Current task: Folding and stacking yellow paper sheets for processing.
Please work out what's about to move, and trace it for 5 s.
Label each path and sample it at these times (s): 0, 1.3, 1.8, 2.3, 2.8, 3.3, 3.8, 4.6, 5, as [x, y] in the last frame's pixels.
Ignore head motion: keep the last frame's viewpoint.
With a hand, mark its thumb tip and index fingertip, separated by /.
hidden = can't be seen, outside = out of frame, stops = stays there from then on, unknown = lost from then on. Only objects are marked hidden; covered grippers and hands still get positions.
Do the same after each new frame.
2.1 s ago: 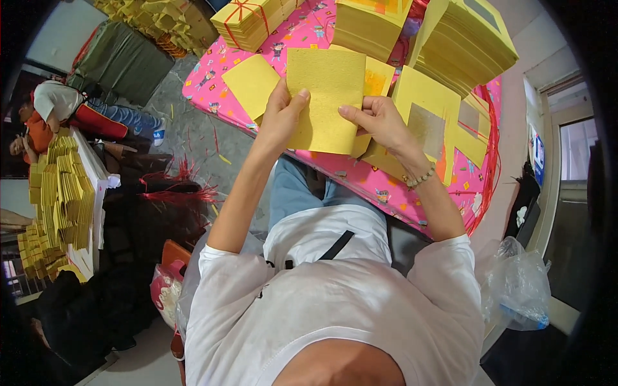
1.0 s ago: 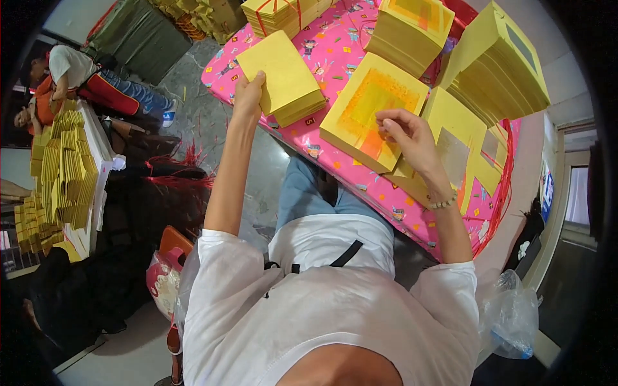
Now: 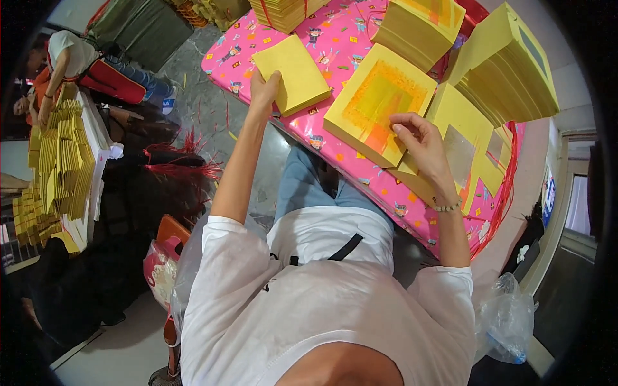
bunch of yellow paper sheets: [381, 99] [381, 99] [381, 99] [398, 110] [398, 108] [411, 97] [405, 87] [412, 90] [409, 95]
left hand: [277, 72]/[274, 67] [317, 75]/[309, 54] [310, 68]/[301, 46] [358, 138]/[360, 126] [356, 131]/[359, 127] [359, 117]/[371, 106] [365, 95]/[373, 83] [384, 95]/[383, 67] [393, 85]/[393, 69]
right hand: [397, 128]/[392, 123] [393, 148]/[396, 136] [386, 153]/[394, 149] [390, 143]/[394, 144] [389, 142]/[393, 142] [400, 130]/[407, 120] [403, 110]/[428, 72] [398, 119]/[406, 92] [408, 104]/[407, 88]

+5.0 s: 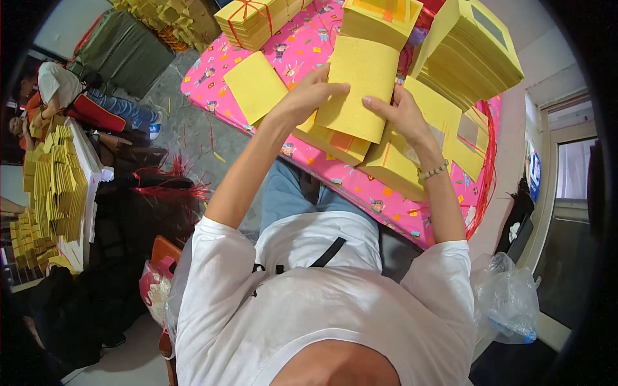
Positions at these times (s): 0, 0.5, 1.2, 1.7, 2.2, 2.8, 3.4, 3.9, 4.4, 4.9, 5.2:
bunch of yellow paper sheets: [358, 89] [362, 91] [364, 89] [358, 102] [358, 96] [351, 110] [343, 97] [325, 90] [306, 93] [275, 94] [250, 76]
left hand: [350, 85]/[350, 70] [355, 84]/[356, 79] [350, 93]/[349, 74] [343, 108]/[342, 88] [344, 101]/[342, 80] [338, 103]/[339, 87] [333, 90]/[335, 84] [316, 85]/[314, 68] [298, 94]/[293, 77] [271, 95]/[267, 80] [244, 77]/[243, 72]
right hand: [365, 101]/[365, 86] [372, 95]/[366, 88] [369, 107]/[370, 91] [366, 118]/[366, 106] [374, 99]/[372, 90] [382, 78]/[375, 84] [358, 98]/[357, 112] [347, 118]/[346, 124] [347, 120]/[348, 124] [315, 92]/[317, 100] [280, 67]/[284, 74]

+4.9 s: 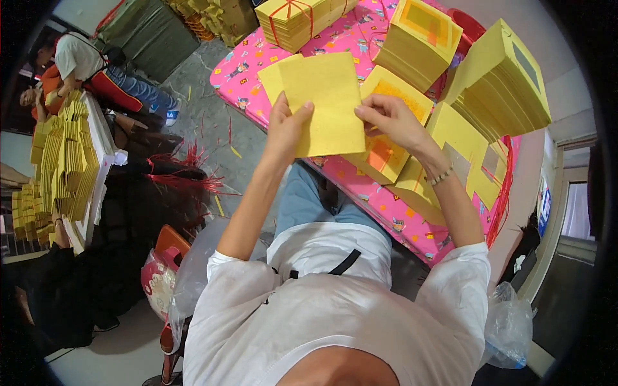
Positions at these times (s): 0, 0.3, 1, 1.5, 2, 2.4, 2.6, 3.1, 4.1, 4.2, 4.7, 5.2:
bunch of yellow paper sheets: [323, 104] [292, 79] [294, 91] [298, 88] stops
bunch of yellow paper sheets: [391, 108] [391, 108] [391, 108] [391, 108] [391, 108] [391, 108] [391, 108] [385, 117] [384, 114] [384, 115] [387, 114] [388, 92]
left hand: [312, 102]/[308, 86] [283, 79]/[282, 73] [287, 91]/[277, 86] [290, 90]/[271, 70] [325, 98]/[315, 74] [322, 95]/[311, 69] [320, 93]/[307, 66] [357, 152]/[360, 135] [358, 151]/[358, 147] [359, 151]/[357, 146] [363, 154]/[362, 146] [355, 111]/[358, 100]
right hand: [358, 107]/[357, 115] [322, 74]/[324, 82] [317, 86]/[325, 87] [319, 89]/[328, 86] [330, 81]/[335, 77] [384, 143]/[388, 133] [381, 171]/[390, 155] [385, 166]/[392, 164] [387, 160]/[392, 159] [387, 160]/[392, 160] [388, 158]/[393, 157] [412, 134]/[433, 110]

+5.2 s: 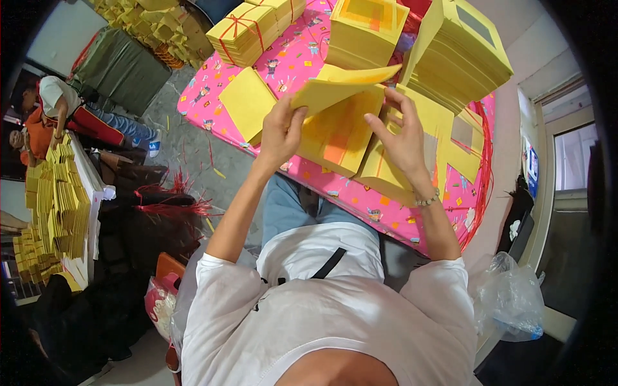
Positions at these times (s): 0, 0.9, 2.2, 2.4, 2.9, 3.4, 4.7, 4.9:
bunch of yellow paper sheets: [340, 87] [345, 106] [354, 108] [353, 113] [357, 121] [342, 132] [292, 110] [274, 103]
left hand: [306, 112]/[307, 101] [327, 114]/[326, 93] [341, 98]/[342, 91] [342, 105]/[343, 87] [338, 117]/[338, 98] [327, 122]/[328, 106] [273, 104]/[274, 93] [256, 101]/[256, 91]
right hand: [365, 122]/[384, 94] [348, 140]/[351, 102] [364, 116]/[359, 104] [365, 124]/[363, 108] [370, 124]/[366, 114] [377, 102]/[370, 111] [319, 142]/[320, 146] [310, 130]/[314, 136]

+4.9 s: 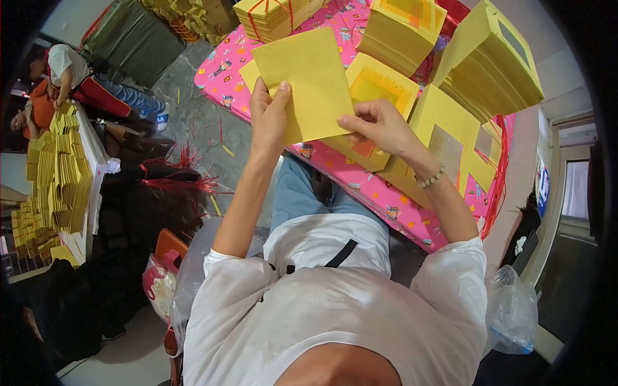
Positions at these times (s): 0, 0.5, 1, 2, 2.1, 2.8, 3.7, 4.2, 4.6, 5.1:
bunch of yellow paper sheets: [304, 85] [270, 75] [279, 83] [280, 84] [279, 84] [275, 72] [270, 69] [269, 66] [270, 74] [274, 84]
left hand: [288, 81]/[287, 70] [256, 72]/[258, 69] [266, 83]/[261, 83] [269, 83]/[263, 82] [269, 84]/[262, 82] [249, 76]/[251, 73] [274, 87]/[262, 70] [269, 80]/[262, 67] [270, 81]/[263, 71] [269, 83]/[254, 70]
right hand: [342, 119]/[344, 125] [296, 72]/[309, 77] [303, 86]/[319, 93] [305, 87]/[319, 90] [306, 87]/[320, 92] [302, 69]/[312, 77] [301, 67]/[306, 75] [301, 65]/[305, 74] [300, 73]/[306, 81] [303, 83]/[318, 89]

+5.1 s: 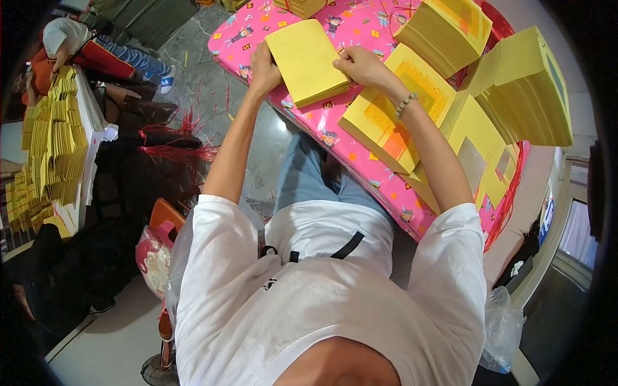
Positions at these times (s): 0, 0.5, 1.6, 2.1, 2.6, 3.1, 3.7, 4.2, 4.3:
bunch of yellow paper sheets: [306, 60] [310, 59] [312, 60] [318, 61] stops
left hand: [294, 57]/[279, 40] [293, 57]/[280, 42] [326, 64]/[327, 39] [328, 66]/[328, 43] [322, 60]/[319, 34] [323, 56]/[323, 31] [367, 134]/[371, 128] stops
right hand: [335, 64]/[349, 72] [338, 64]/[352, 75] [334, 66]/[347, 70] [369, 58]/[372, 55] [404, 153]/[413, 143] [395, 163]/[409, 143] [407, 150]/[413, 152] stops

